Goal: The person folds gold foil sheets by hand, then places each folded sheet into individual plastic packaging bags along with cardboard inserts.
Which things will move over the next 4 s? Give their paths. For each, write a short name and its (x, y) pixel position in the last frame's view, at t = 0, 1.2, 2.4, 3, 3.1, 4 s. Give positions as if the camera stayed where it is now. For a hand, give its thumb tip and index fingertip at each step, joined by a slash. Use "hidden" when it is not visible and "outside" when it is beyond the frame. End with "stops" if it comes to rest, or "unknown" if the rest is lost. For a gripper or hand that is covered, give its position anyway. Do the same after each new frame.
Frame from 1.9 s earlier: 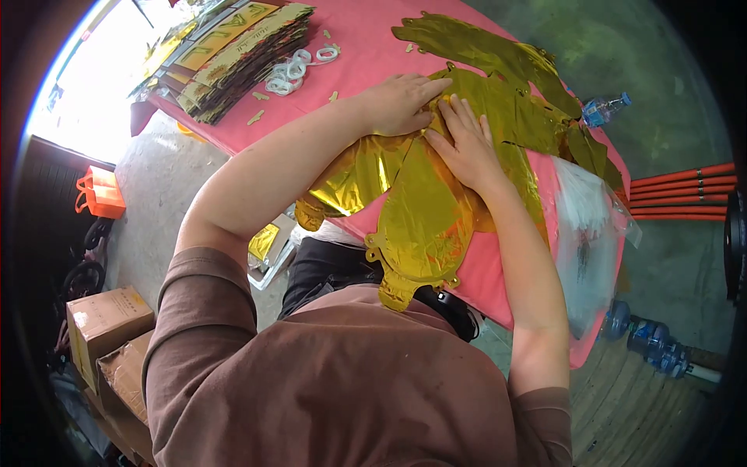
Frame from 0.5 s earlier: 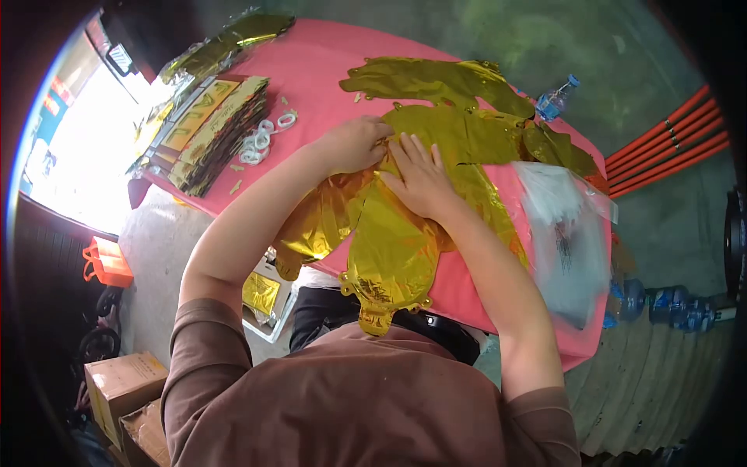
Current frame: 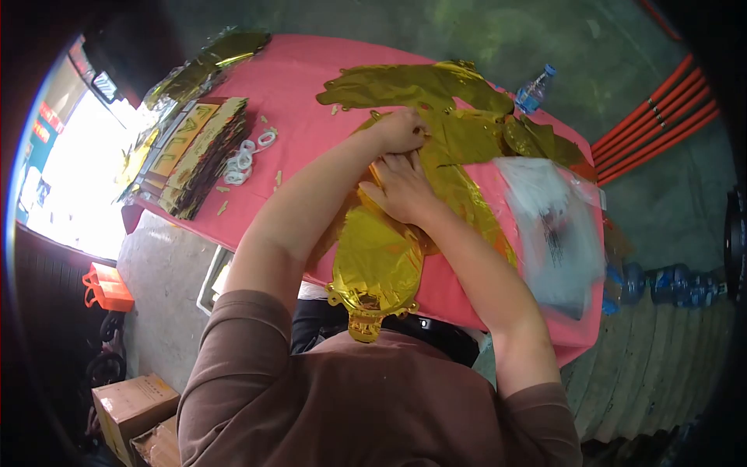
gold foil balloon sheet: (391, 216) (412, 208) (410, 206) (387, 235) (395, 192) (381, 218)
left hand: (422, 141)/(426, 133) (423, 144)/(428, 132) (424, 146)/(430, 134) (419, 145)/(423, 136) (416, 144)/(415, 138) (416, 138)/(421, 118)
right hand: (364, 185)/(374, 151) (521, 309)/(532, 309) (494, 219)/(494, 209) (385, 207)/(369, 182) (371, 221)/(353, 198) (421, 138)/(425, 105)

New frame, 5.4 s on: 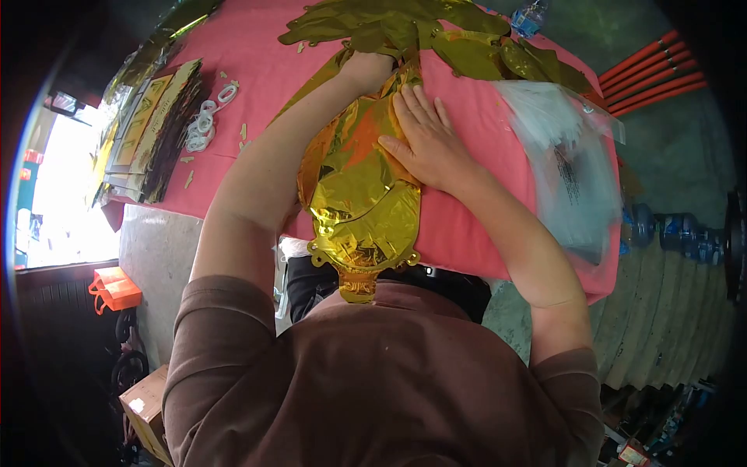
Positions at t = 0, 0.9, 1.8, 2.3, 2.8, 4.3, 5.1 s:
gold foil balloon sheet: (362, 169) (361, 142) (367, 149) (347, 139) (343, 151) (334, 151) hidden
left hand: (397, 66)/(388, 62) (374, 13)/(377, 6) (414, 54)/(414, 39) (314, 70)/(303, 60) (289, 127)/(272, 109) (247, 199)/(221, 178) (318, 302)/(319, 296)

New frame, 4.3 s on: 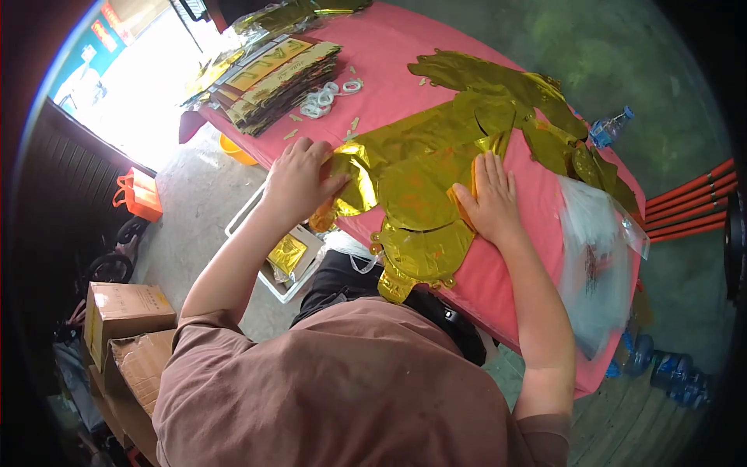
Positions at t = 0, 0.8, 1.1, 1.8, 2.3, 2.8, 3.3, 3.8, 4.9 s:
gold foil balloon sheet: (423, 175) hidden hidden (429, 173) (453, 170) (453, 191) (447, 191) (443, 198) (441, 203)
left hand: (339, 175)/(326, 147) (358, 284)/(360, 280) (329, 167)/(317, 152) (335, 157)/(328, 151) (443, 208)/(440, 197) (456, 195)/(456, 182) (441, 184)/(453, 148) (440, 185)/(453, 147) (377, 248)/(412, 210)

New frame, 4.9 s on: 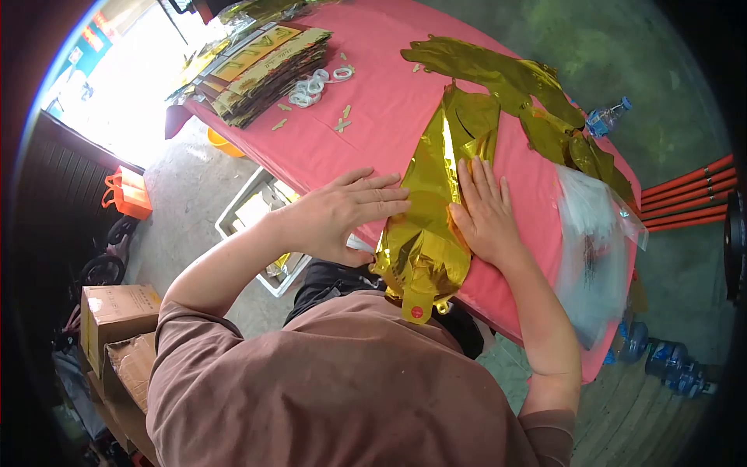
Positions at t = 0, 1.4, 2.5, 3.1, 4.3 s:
gold foil balloon sheet: (438, 193) (450, 190) (462, 156) (461, 152) (464, 149)
left hand: (373, 242)/(409, 202) (401, 185)/(418, 184) (433, 155)/(430, 157) (434, 152)/(427, 152) (424, 138)/(433, 122)
right hand: (455, 205)/(466, 162) (467, 232)/(459, 212) (498, 137)/(493, 154) (480, 185)/(492, 163) (485, 179)/(494, 152)

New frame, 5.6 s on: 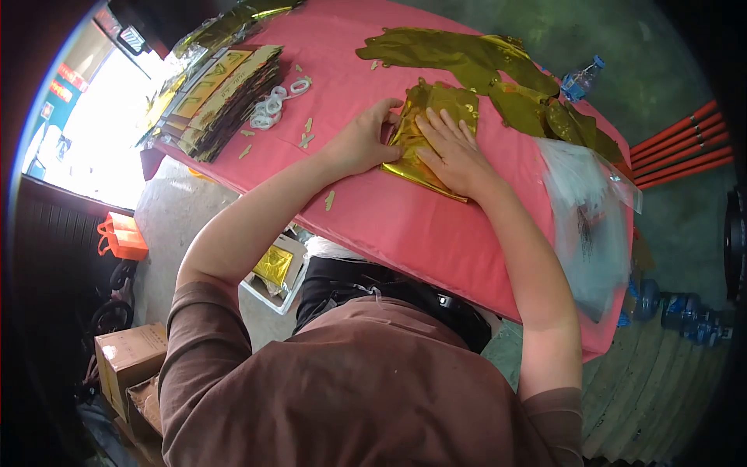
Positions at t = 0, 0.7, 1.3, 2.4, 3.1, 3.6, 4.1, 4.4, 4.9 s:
gold foil balloon sheet: (430, 140) (428, 142) (432, 141) hidden (435, 137) (437, 160) stops
left hand: (399, 150)/(401, 105) (382, 164)/(368, 163) (417, 144)/(425, 115) unknown

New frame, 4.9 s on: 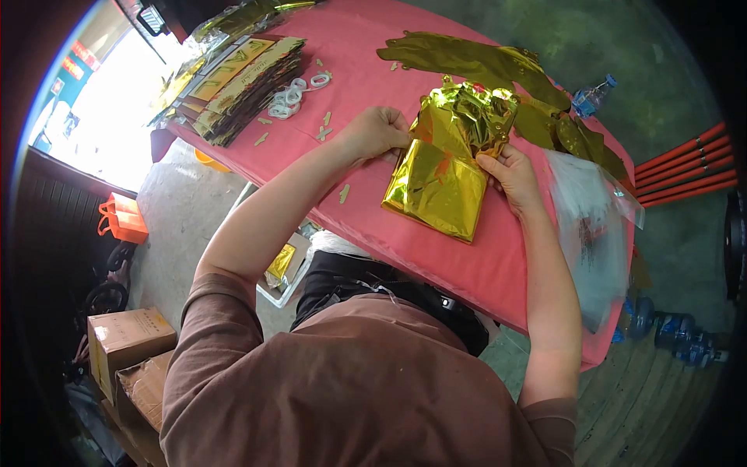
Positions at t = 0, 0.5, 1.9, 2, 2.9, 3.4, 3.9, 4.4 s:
left hand: (415, 141)/(407, 137) (421, 141)/(411, 125) (421, 139)/(425, 139) (423, 140)/(427, 144) (416, 149)/(412, 129) (390, 191)/(400, 174) (388, 164)/(402, 151) (394, 169)/(403, 159)

